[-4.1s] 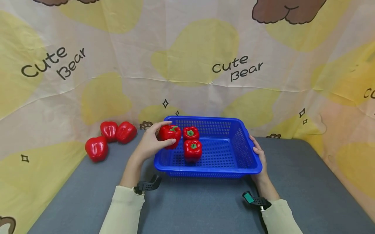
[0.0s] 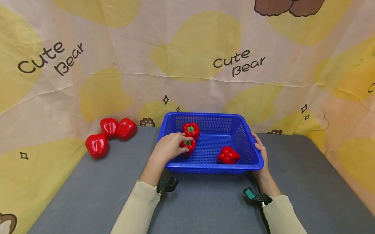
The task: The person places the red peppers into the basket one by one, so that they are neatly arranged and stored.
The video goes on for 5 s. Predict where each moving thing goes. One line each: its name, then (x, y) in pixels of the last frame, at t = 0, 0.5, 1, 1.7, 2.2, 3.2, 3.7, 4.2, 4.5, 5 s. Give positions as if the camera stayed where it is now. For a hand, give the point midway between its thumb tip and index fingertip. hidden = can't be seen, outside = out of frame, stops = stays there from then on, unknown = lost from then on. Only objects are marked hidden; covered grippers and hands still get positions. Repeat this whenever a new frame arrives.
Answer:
red bell pepper: (127, 129) (127, 129) (127, 129) (128, 129) (127, 129) (128, 127) (131, 127) (132, 130) (133, 133) (135, 132)
left hand: (188, 145) (182, 134) (160, 122) (131, 125) (128, 131) (129, 125) (133, 123) stops

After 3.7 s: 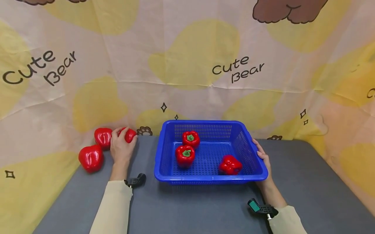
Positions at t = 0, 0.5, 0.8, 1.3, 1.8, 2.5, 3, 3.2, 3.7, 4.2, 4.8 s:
red bell pepper: (127, 136) (128, 140) (129, 142) (131, 142) (129, 141) (133, 139) (135, 140) (136, 140) (137, 133) (142, 122) (173, 127)
left hand: (129, 132) (131, 135) (127, 134) (129, 135) (130, 135) (131, 135) (135, 136) (136, 136) (134, 128) (141, 118) (174, 126)

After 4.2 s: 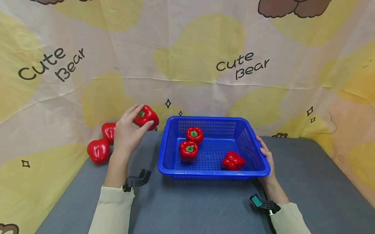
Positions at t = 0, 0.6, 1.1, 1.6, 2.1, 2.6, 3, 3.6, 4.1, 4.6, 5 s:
red bell pepper: (146, 118) (175, 122) (192, 130) (207, 133) (206, 139) (206, 144) (202, 150) (203, 152) stops
left hand: (145, 114) (177, 122) (192, 128) (208, 130) (209, 137) (208, 140) (205, 147) stops

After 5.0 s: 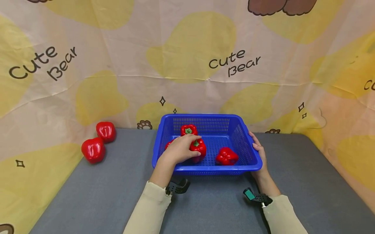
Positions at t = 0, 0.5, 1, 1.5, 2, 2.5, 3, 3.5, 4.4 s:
red bell pepper: (197, 150) (198, 150) (198, 150) (199, 151) (209, 142) stops
left hand: (199, 146) (199, 146) (199, 146) (198, 143) (183, 136) (135, 124) (91, 126) (91, 137) (101, 146)

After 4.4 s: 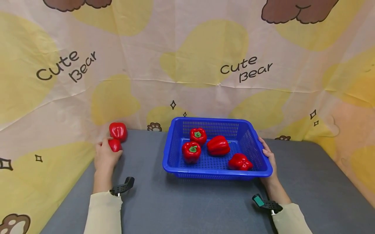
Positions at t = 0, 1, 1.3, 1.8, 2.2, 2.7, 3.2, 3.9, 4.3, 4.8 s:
red bell pepper: (111, 148) (137, 127) (147, 127) (158, 126) (175, 128) (209, 136) (210, 145) (209, 150) (210, 154) (214, 157)
left hand: (113, 146) (133, 121) (142, 123) (159, 124) (175, 126) (211, 134) (212, 144) (211, 149) (211, 152) (212, 146)

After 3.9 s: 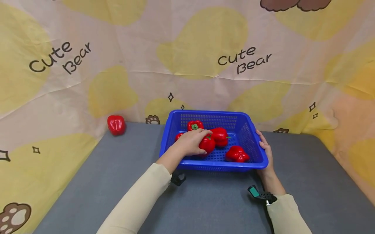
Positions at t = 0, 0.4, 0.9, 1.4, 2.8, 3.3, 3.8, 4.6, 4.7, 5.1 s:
red bell pepper: (205, 144) (207, 147) (211, 150) stops
red bell pepper: (116, 125) (116, 125) (116, 125) (116, 125) (117, 124) (118, 125) (122, 129) (138, 143) stops
left hand: (207, 143) (208, 145) (208, 140) (193, 126) (115, 123) (118, 124) (124, 125) (138, 137) (138, 137) (134, 137)

